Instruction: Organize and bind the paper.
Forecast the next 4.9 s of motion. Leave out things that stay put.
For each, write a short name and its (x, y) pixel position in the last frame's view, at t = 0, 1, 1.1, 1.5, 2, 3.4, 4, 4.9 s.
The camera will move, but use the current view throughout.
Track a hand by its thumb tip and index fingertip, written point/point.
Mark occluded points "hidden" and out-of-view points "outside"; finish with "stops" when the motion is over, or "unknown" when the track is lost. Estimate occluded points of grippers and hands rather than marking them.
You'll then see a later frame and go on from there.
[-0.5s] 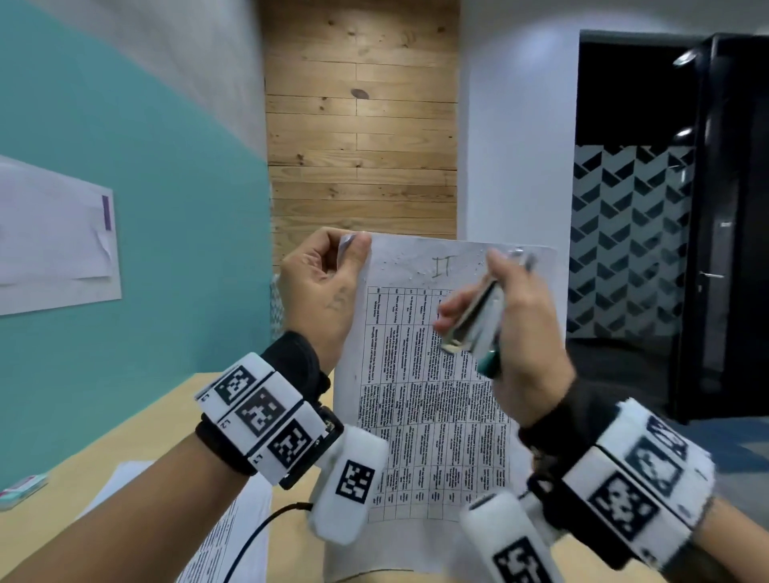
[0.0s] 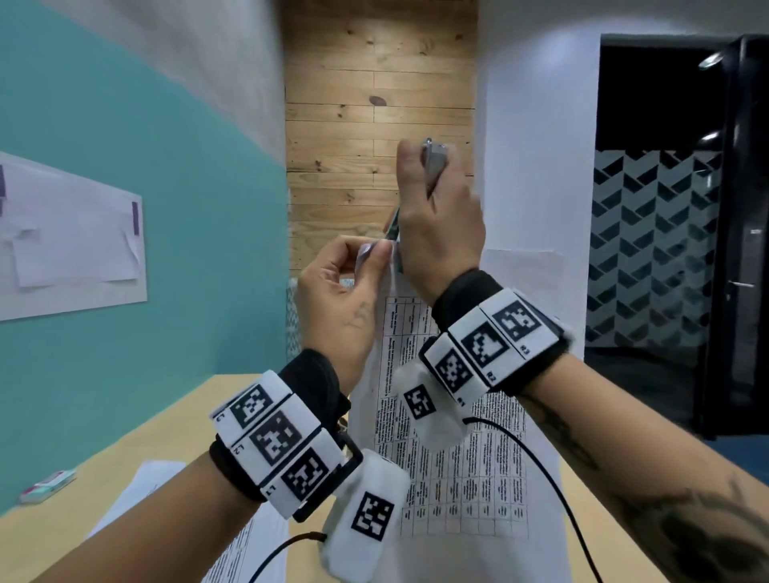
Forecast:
green and silver stapler: (418, 186) (416, 199) (411, 202) (475, 201) (550, 384) (362, 472) (293, 530) (386, 509)
printed document with table: (463, 427) (493, 410) (490, 408) (444, 403) (454, 403) (237, 476) (157, 570) (278, 544)
thick stack of printed papers: (234, 547) (234, 547) (234, 547) (234, 547) (234, 547) (234, 547) (234, 547) outside
left hand: (392, 238)/(389, 251) (393, 250)/(403, 261) (394, 251)/(403, 262) (399, 242)/(402, 256) (380, 243)/(384, 251) (164, 452)/(180, 458) (93, 559)/(92, 557) (221, 540)/(202, 535)
right hand: (401, 137)/(410, 171) (381, 178)/(405, 221) (379, 187)/(402, 222) (453, 140)/(458, 175) (531, 335)/(509, 329) (327, 449)/(328, 458) (248, 529)/(267, 541) (353, 499)/(357, 500)

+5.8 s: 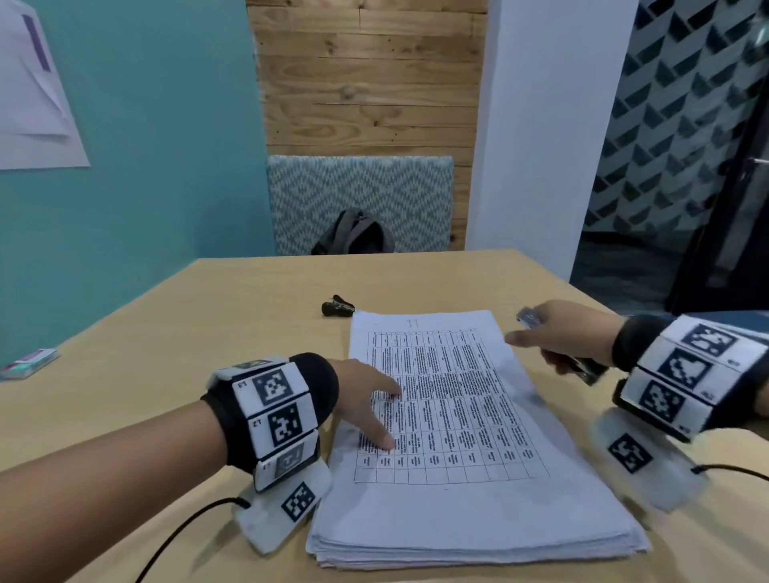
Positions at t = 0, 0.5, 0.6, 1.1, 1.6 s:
green and silver stapler: (562, 347) (430, 386) stops
printed document with table: (447, 409) (441, 428) stops
thick stack of printed papers: (475, 558) (457, 561) stops
left hand: (399, 442)/(405, 386) (403, 439)/(404, 383) (400, 437)/(403, 384) (354, 537)/(375, 435) outside
right hand: (508, 337)/(531, 343) (398, 374)/(420, 359) (388, 368)/(426, 362) outside/(485, 477) (540, 544)/(525, 546)

